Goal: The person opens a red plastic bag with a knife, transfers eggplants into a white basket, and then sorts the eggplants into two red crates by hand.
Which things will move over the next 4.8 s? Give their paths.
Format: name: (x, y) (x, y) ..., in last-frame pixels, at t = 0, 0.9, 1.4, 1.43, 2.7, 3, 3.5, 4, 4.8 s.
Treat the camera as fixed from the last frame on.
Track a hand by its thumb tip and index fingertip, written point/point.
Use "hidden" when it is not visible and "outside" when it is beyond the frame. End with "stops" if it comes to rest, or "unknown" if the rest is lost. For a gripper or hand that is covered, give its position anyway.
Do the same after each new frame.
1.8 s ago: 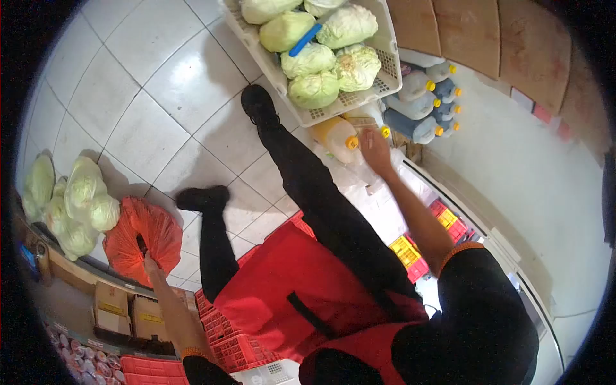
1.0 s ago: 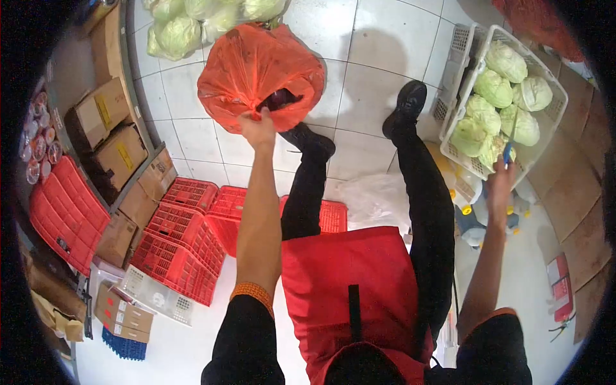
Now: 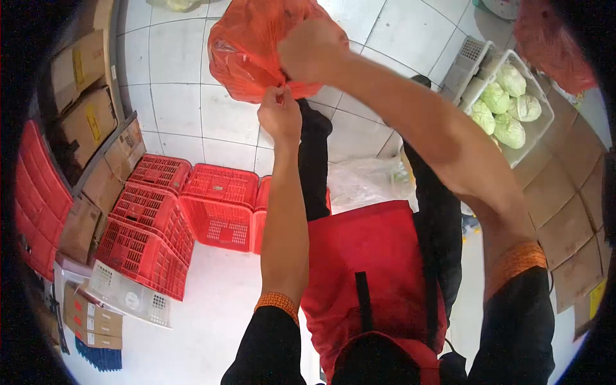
red plastic bag of eggplants: (265, 46) (298, 38) (298, 38) (298, 38) (298, 38) (298, 39) (288, 42) (296, 36) (282, 46)
blue-handled knife: (432, 100) (526, 159) (553, 174) (556, 177) (447, 28) (486, 105) (493, 98) (488, 104) (488, 104)
white basket of cabbages: (505, 106) (493, 114) (518, 144) (521, 145) outside stops
left hand: (286, 87)/(285, 91) (480, 110)/(470, 94) (506, 120)/(505, 113) (506, 121)/(505, 112) (377, 14)/(372, 10) (327, 59)/(322, 52) (322, 54)/(306, 38) (303, 64)/(277, 31) (297, 39)/(281, 40)
right hand: (293, 64)/(294, 62) (523, 156)/(521, 157) (553, 172)/(545, 172) (556, 174)/(548, 175) (466, 50)/(466, 42) (484, 112)/(488, 112) (489, 110)/(496, 116) (454, 80)/(453, 67) (329, 63)/(336, 58)

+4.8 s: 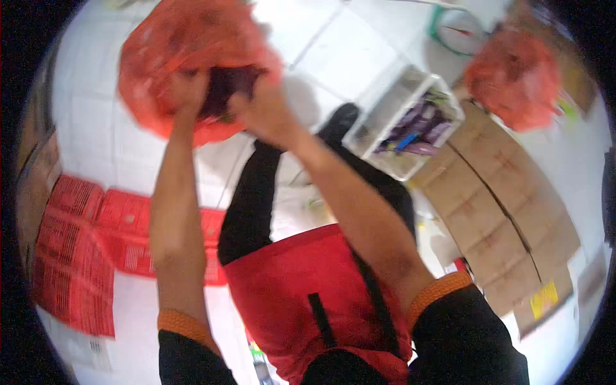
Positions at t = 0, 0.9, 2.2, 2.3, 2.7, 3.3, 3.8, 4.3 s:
red plastic bag of eggplants: (197, 64) (221, 37) stops
long purple eggplant: hidden (495, 81) (539, 76) stops
thick purple eggplant: hidden hidden hidden hidden hidden (342, 76) (568, 132) (550, 114)
left hand: (212, 58)/(195, 57) (541, 135)/(529, 107) (280, 130)/(257, 119) (250, 95)/(225, 80) (215, 93)/(184, 84) (415, 154)/(389, 93) (376, 208)/(360, 176) (327, 226)/(309, 210)
right hand: (241, 96)/(251, 88) (551, 111)/(552, 116) (444, 176)/(454, 158) (437, 173)/(446, 155) (428, 172)/(439, 154) (398, 187)/(422, 121) (566, 131)/(561, 128) (557, 113)/(548, 112)

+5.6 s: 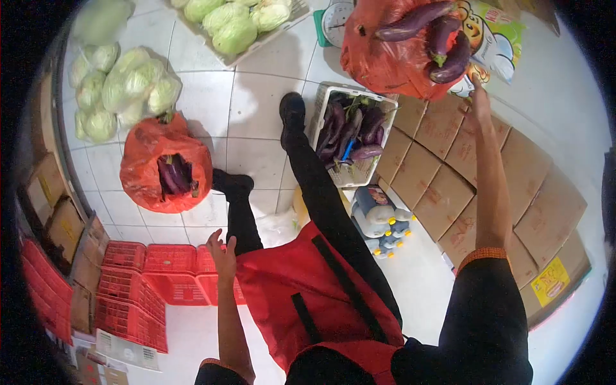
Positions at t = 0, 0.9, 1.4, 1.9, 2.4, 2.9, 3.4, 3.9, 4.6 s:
long purple eggplant: (412, 22) (410, 26) (263, 245) (214, 332) (200, 318) (175, 268) (169, 259) stops
short purple eggplant: (440, 38) (434, 27) (288, 223) (218, 325) (184, 301) (172, 277) (165, 258) stops
thick purple eggplant: (453, 60) (472, 93) (370, 249) (207, 325) (177, 301) (162, 265) (160, 257) stops
left hand: (233, 235)/(220, 228) (429, 40)/(409, 9) (336, 229)/(327, 179) (215, 331)/(211, 325) (197, 316)/(201, 312) (174, 268)/(179, 265) (166, 266)/(172, 263) (249, 323)/(256, 312) (235, 325)/(237, 317)
right hand: (474, 70)/(473, 75) (477, 96)/(467, 93) (384, 301)/(402, 253) (218, 342)/(209, 327) (184, 311)/(177, 303) (167, 270)/(157, 270) (165, 283)/(162, 286) (208, 321)/(208, 306) (398, 227)/(401, 217)

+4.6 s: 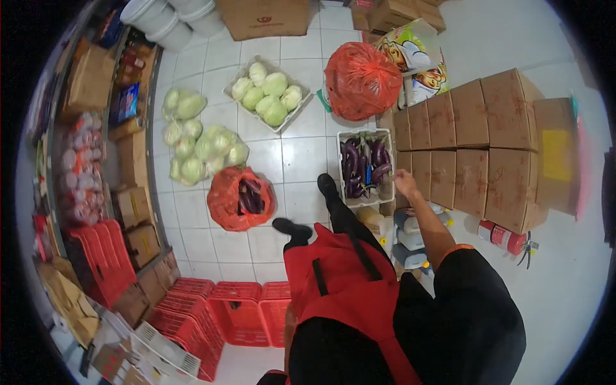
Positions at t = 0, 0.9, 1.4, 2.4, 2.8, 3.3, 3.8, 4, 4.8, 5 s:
red plastic bag of eggplants: (363, 81) (366, 96) (358, 93) (211, 246) (227, 275) (238, 266) stops
left hand: (289, 302)/(292, 298) (273, 262)/(274, 262) (293, 269)/(298, 264) (314, 331)/(314, 328) (334, 315)/(335, 309) (255, 320)/(260, 314) (259, 306)/(262, 293) (244, 262)/(248, 249) (365, 184)/(374, 184) (364, 177)/(370, 180)
right hand: (391, 175)/(394, 172) (373, 80)/(379, 84) (367, 75)/(373, 74) (201, 270)/(187, 268) (215, 297)/(216, 298) (207, 300)/(206, 299) (181, 292)/(184, 285) (172, 277)/(171, 271) (209, 273)/(202, 263) (219, 271)/(214, 258)

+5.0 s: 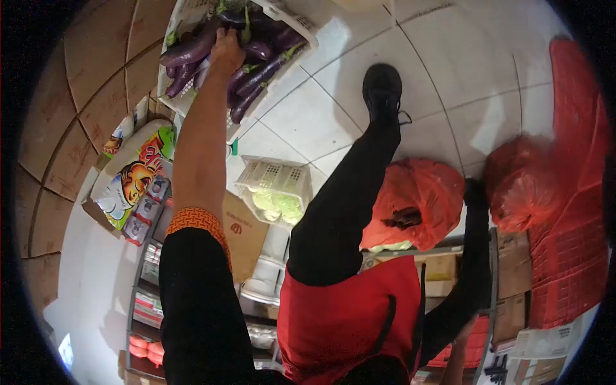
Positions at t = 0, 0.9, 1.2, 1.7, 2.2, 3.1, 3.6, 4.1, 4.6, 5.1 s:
blue-handled knife: (225, 33) (529, 278) (521, 271) (544, 254) (534, 271) (546, 257) (552, 264) (558, 273) (333, 151) (376, 67)
red plastic bag of eggplants: (525, 183) (525, 189) (507, 171) (516, 179) (517, 183) (516, 187) (516, 194) (523, 187) stops
left hand: (236, 46)/(232, 28) (533, 255)/(541, 249) (532, 213)/(536, 209) (536, 225)/(538, 221) (534, 234)/(537, 222) (538, 225)/(539, 221) (538, 224)/(537, 220) (543, 259)/(537, 251) (327, 133)/(331, 131) (437, 152)/(428, 142)
right hand: (478, 310)/(467, 298) (520, 283)/(518, 279) (513, 278)/(508, 277) (539, 256)/(536, 254) (528, 274)/(525, 271) (546, 258)/(544, 252) (553, 247)/(554, 240) (545, 277)/(543, 267) (466, 236)/(469, 214) (501, 236)/(505, 229)

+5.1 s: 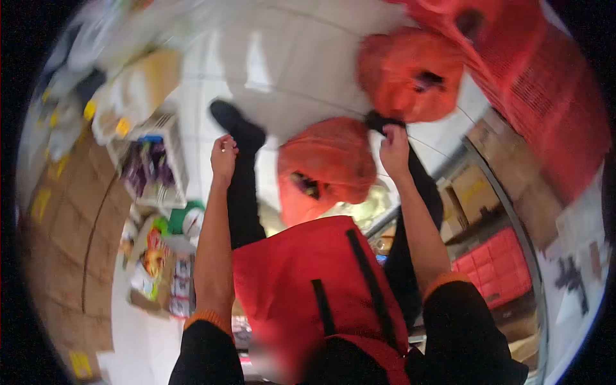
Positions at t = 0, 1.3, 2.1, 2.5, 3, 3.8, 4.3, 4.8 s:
red plastic bag of eggplants: (410, 75) (427, 79) (499, 75) (499, 75) (440, 81) (488, 74) (460, 72) (479, 73)
pair of dark purple eggplants: hidden (431, 105) (448, 3) (455, 18) stops
dark purple eggplant: hidden hidden hidden hidden (451, 108) (474, 36) hidden hidden
pair of green-stemmed purple eggplants: hidden hidden hidden hidden hidden hidden (439, 86) (449, 113)
left hand: (232, 135)/(232, 133) (426, 102)/(437, 88) (436, 7)/(448, 13) (495, 48)/(496, 45) (461, 97)/(459, 106) (495, 85)/(491, 81) (430, 50)/(432, 52) (440, 86)/(433, 83)
right hand: (385, 138)/(384, 128) (437, 114)/(436, 109) (446, 14)/(443, 14) (508, 55)/(507, 52) (471, 105)/(465, 102) (480, 26)/(481, 27) (445, 92)/(443, 88) (463, 85)/(456, 87)

